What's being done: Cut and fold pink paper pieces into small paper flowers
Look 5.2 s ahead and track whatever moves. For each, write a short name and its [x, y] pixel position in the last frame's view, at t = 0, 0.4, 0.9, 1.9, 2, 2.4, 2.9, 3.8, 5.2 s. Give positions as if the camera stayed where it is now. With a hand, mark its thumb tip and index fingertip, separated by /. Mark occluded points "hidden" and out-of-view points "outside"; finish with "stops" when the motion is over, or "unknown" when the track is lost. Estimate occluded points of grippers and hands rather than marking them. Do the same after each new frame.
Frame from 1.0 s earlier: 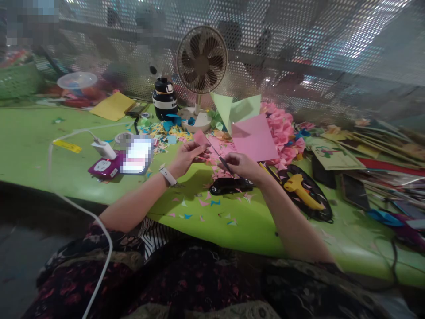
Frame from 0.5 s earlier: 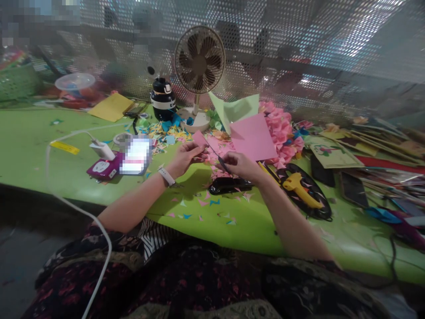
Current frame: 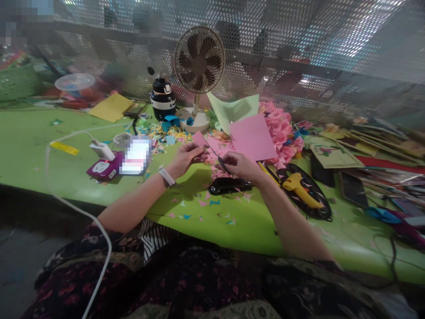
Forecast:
dark-handled scissors: [220, 159] [221, 160] [221, 158] [221, 158] [221, 158] [221, 158] [221, 159] [222, 165] [230, 158]
small folded pink paper piece: [199, 140] [199, 140] [198, 138] [198, 140] [198, 140] [199, 141] [200, 143] [203, 151] [196, 145]
right hand: [213, 167]/[223, 167] [214, 167]/[225, 167] [215, 166]/[226, 166] [215, 165]/[225, 167] [215, 165]/[225, 167] [214, 165]/[225, 167] [213, 165]/[224, 169] [212, 167]/[224, 173] [235, 160]/[236, 161]

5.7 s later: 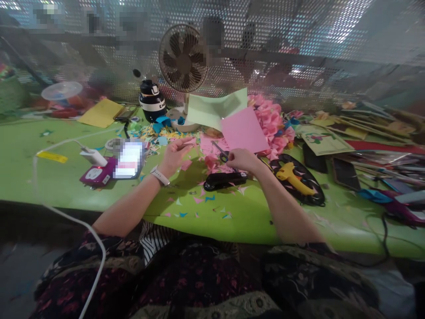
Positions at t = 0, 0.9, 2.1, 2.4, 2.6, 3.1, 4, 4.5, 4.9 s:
small folded pink paper piece: [189, 142] [204, 147] [210, 156] [210, 159] [208, 157] [207, 153] [205, 154] [206, 154] [201, 152]
thin wooden stick: hidden hidden [238, 130] [237, 131] [242, 136] [232, 137] [214, 138] [219, 140] [207, 136]
left hand: [194, 146]/[194, 139] [203, 150]/[202, 143] [207, 157]/[210, 154] [208, 158]/[208, 160] [205, 154]/[205, 155] [204, 150]/[205, 151] [206, 153]/[203, 157] [205, 155]/[203, 156] [201, 147]/[194, 155]
right hand: [228, 163]/[230, 163] [209, 147]/[212, 153] [219, 140]/[225, 145] [221, 140]/[224, 145] [241, 123]/[231, 135] [211, 152]/[213, 160] [207, 156]/[214, 165] [206, 159]/[209, 168] [201, 160]/[203, 155]

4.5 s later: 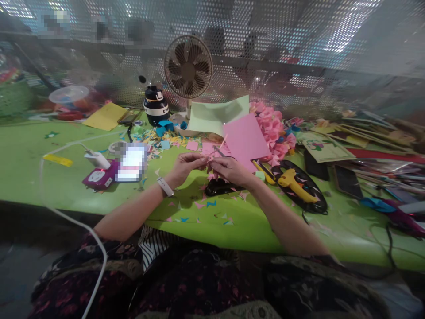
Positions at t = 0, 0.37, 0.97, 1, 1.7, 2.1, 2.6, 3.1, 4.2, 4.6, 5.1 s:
thin wooden stick: [221, 145] [210, 142] [211, 145] [211, 145] [202, 147] [210, 146] [207, 147] [208, 146] [207, 148] [199, 145] [195, 148]
left hand: [208, 161]/[205, 161] [203, 152]/[196, 160] [204, 155]/[201, 156] [204, 154]/[200, 157] [203, 153]/[198, 159] [204, 154]/[201, 155] [205, 155]/[201, 157] [205, 155]/[202, 157] [205, 156]/[202, 158] [199, 149]/[196, 152] [195, 145]/[194, 149]
right hand: [208, 164]/[210, 172] [203, 165]/[205, 160] [207, 165]/[206, 165] [206, 166]/[206, 164] [203, 165]/[204, 164] [206, 163]/[204, 166] [208, 159]/[205, 163] [208, 158]/[207, 162] [206, 160]/[206, 164] [208, 157]/[210, 165] [213, 152]/[217, 160]

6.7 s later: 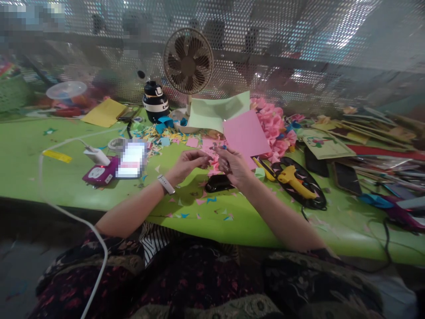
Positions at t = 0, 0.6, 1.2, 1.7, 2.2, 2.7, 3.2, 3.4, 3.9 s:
thin wooden stick: [217, 144] [220, 143] hidden hidden hidden [212, 149] [207, 147] stops
left hand: [212, 159]/[211, 159] [210, 157]/[210, 158] [206, 153]/[206, 154] [208, 155]/[206, 156] [207, 154]/[203, 157] [208, 153]/[205, 153] stops
right hand: [214, 149]/[215, 152] [213, 148]/[216, 155] [209, 153]/[217, 165] [208, 154]/[214, 166] [207, 155]/[211, 167] [210, 154]/[209, 158] stops

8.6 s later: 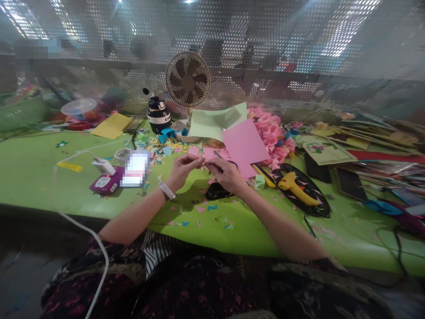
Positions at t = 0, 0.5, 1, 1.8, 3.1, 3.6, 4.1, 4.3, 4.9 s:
small folded pink paper piece: [204, 163] [204, 163] [196, 154] [208, 167] [213, 163] [208, 161] stops
left hand: [204, 161]/[200, 163] [203, 160]/[198, 164] [198, 154]/[195, 156] [206, 170]/[203, 171] [214, 179]/[213, 161] [205, 161]/[208, 159] [203, 161]/[207, 157] [203, 160]/[204, 150] [206, 162]/[201, 162]
right hand: [206, 166]/[203, 167] [206, 167]/[203, 168] [220, 162]/[218, 163] [221, 173]/[219, 173] [219, 167]/[218, 170] [216, 165]/[211, 165] [211, 162]/[214, 161] stops

